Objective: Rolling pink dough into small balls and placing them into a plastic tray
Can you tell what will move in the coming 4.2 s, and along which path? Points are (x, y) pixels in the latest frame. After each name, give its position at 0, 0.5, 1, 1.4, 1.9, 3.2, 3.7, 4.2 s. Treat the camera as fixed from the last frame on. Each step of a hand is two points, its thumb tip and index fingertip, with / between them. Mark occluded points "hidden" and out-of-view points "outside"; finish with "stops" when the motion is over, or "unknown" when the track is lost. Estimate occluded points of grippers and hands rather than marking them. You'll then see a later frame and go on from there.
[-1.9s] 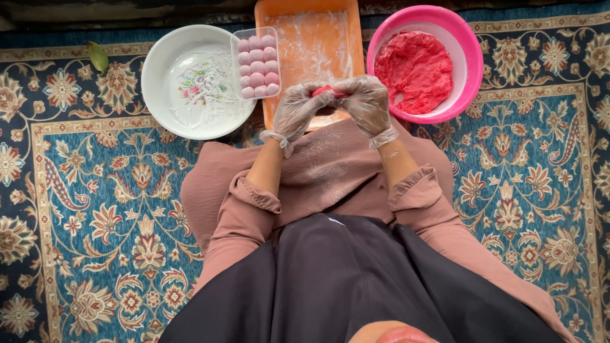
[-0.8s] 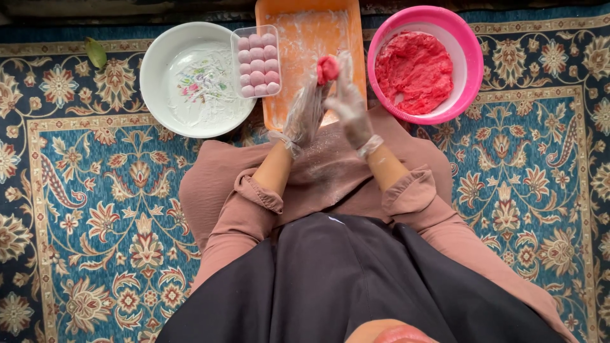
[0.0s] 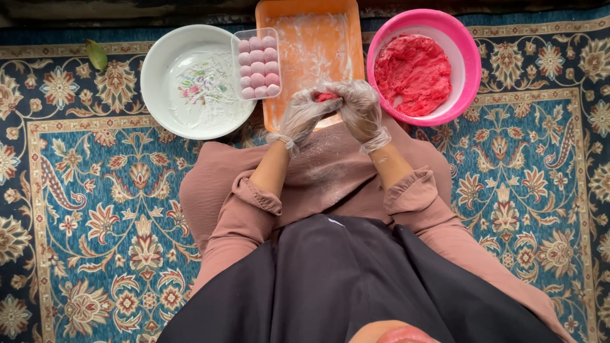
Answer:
small piece of pink-red dough: (327, 96) (331, 85) (329, 72) (310, 85) (322, 98) (319, 79) (316, 98) (322, 101)
left hand: (342, 103)/(335, 91) (324, 90)/(321, 85) (307, 78)/(317, 75) (321, 84)/(321, 76) (337, 103)/(331, 95) (329, 95)/(330, 87) (325, 103)/(326, 92) (322, 110)/(325, 98)
right hand: (328, 96)/(326, 85) (338, 91)/(346, 77) (348, 77)/(339, 79) (319, 105)/(321, 78) (324, 104)/(321, 93) (323, 111)/(330, 83) (317, 111)/(312, 82) (325, 105)/(327, 97)

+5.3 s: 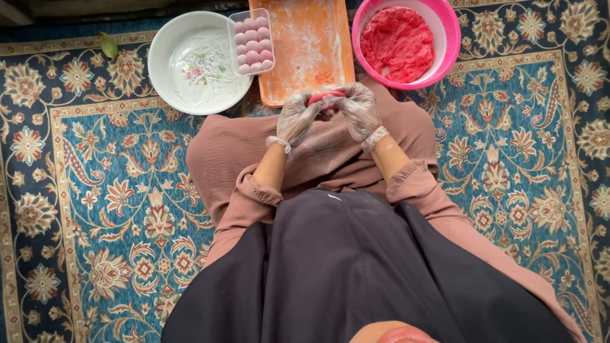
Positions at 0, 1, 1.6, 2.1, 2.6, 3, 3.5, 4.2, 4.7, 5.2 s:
small piece of pink-red dough: (325, 95) (324, 107) (301, 112) (325, 126) (325, 129) (320, 112) (301, 119) (316, 149) (324, 143) (317, 106)
left hand: (327, 104)/(328, 104) (292, 107)/(305, 105) (317, 116)/(313, 105) (327, 128)/(329, 122) (318, 121)/(322, 121) (304, 115)/(311, 104) (326, 123)/(316, 105) (329, 146)/(328, 145) (317, 138)/(322, 137) (333, 130)/(325, 111)
right hand: (327, 98)/(330, 89) (351, 97)/(347, 92) (324, 129)/(315, 108) (323, 138)/(324, 121) (335, 124)/(345, 121) (370, 94)/(337, 90) (337, 127)/(329, 116) (311, 155)/(312, 142) (338, 140)/(344, 134) (332, 132)/(325, 113)

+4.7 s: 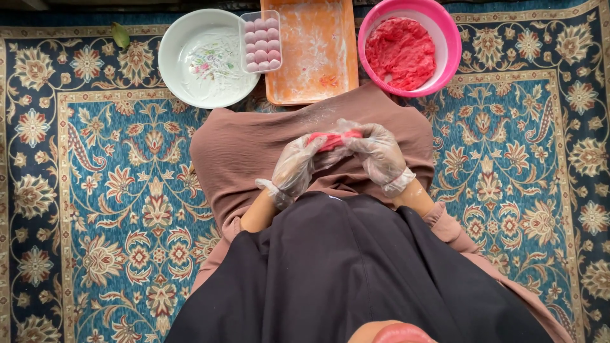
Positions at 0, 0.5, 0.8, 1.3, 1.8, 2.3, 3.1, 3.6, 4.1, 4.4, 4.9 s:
small piece of pink-red dough: (333, 140) (328, 103) (315, 125) (327, 150) (336, 142) (343, 121) (328, 132) (334, 174) (343, 165) (346, 122) (323, 112)
left hand: (326, 135)/(330, 135) (344, 128)/(337, 107) (331, 132)/(327, 119) (339, 153)/(342, 148) (331, 148)/(335, 139) (325, 126)/(329, 119) (321, 127)/(326, 110) (337, 177)/(336, 173) (337, 174)/(338, 165) (327, 127)/(333, 121) (336, 121)/(334, 113)
right hand: (347, 138)/(354, 133) (340, 130)/(335, 111) (333, 146)/(327, 117) (333, 156)/(324, 139) (343, 151)/(347, 140) (369, 113)/(354, 100) (330, 155)/(342, 118) (330, 184)/(331, 172) (350, 169)/(343, 160) (367, 116)/(351, 106) (333, 147)/(340, 115)

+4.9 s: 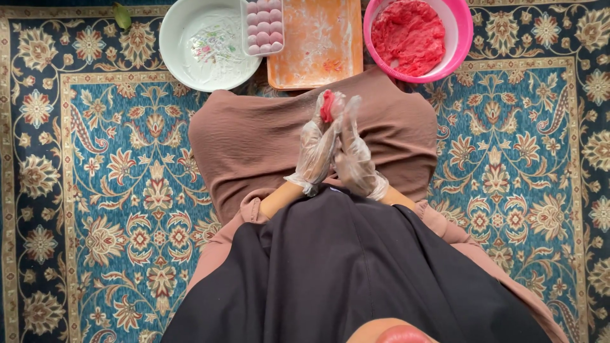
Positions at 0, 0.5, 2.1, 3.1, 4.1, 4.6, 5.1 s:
small piece of pink-red dough: (327, 106) (330, 138) (327, 109) (335, 156) (338, 96) (336, 117) (334, 134)
left hand: (340, 115)/(339, 107) (345, 138)/(346, 126) (343, 127)/(326, 95) (339, 161)/(333, 158) (354, 119)/(345, 88) (338, 134)/(340, 107) (344, 143)/(345, 137)
right hand: (336, 142)/(344, 109) (322, 152)/(324, 127) (331, 142)/(327, 125) (336, 169)/(334, 150) (379, 108)/(361, 78) (329, 147)/(346, 105) (342, 141)/(336, 133)

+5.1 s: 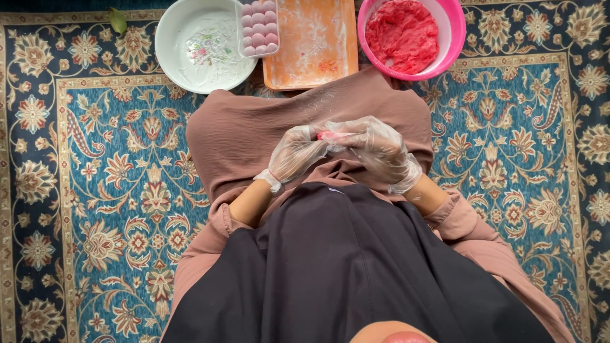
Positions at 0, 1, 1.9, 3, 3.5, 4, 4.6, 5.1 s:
small piece of pink-red dough: (327, 135) (331, 85) (330, 126) (334, 88) (311, 104) (338, 118) (336, 113) (337, 88)
left hand: (338, 144)/(339, 138) (312, 101)/(321, 78) (340, 139)/(334, 130) (328, 114)/(336, 96) (329, 108)/(324, 104) (332, 109)/(341, 105) (312, 122)/(322, 112) (315, 92)/(328, 82)
right hand: (335, 143)/(329, 135) (380, 91)/(359, 69) (331, 140)/(325, 118) (407, 85)/(361, 71) (331, 133)/(327, 112) (334, 129)/(337, 115) (359, 115)/(370, 111) (363, 108)/(357, 80)

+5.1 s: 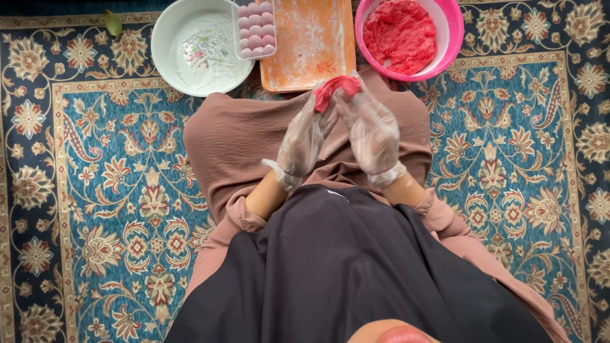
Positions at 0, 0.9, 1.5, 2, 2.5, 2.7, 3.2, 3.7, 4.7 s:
small piece of pink-red dough: (335, 88) (337, 124) (337, 117) (340, 92) (319, 99) (324, 107) (339, 123) (337, 114) (338, 97)
left hand: (313, 92)/(327, 82) (336, 126)/(339, 127) (326, 117)/(331, 119) (308, 97)/(321, 91) (332, 109)/(326, 86) (331, 118)/(327, 91) (337, 138)/(345, 121) (334, 122)/(334, 99) (297, 90)/(317, 90)
right hand: (362, 108)/(355, 80) (335, 134)/(335, 118) (352, 126)/(363, 116) (390, 87)/(370, 67) (342, 138)/(339, 102) (343, 127)/(351, 96) (339, 130)/(349, 127) (330, 128)/(335, 101) (382, 79)/(369, 72)

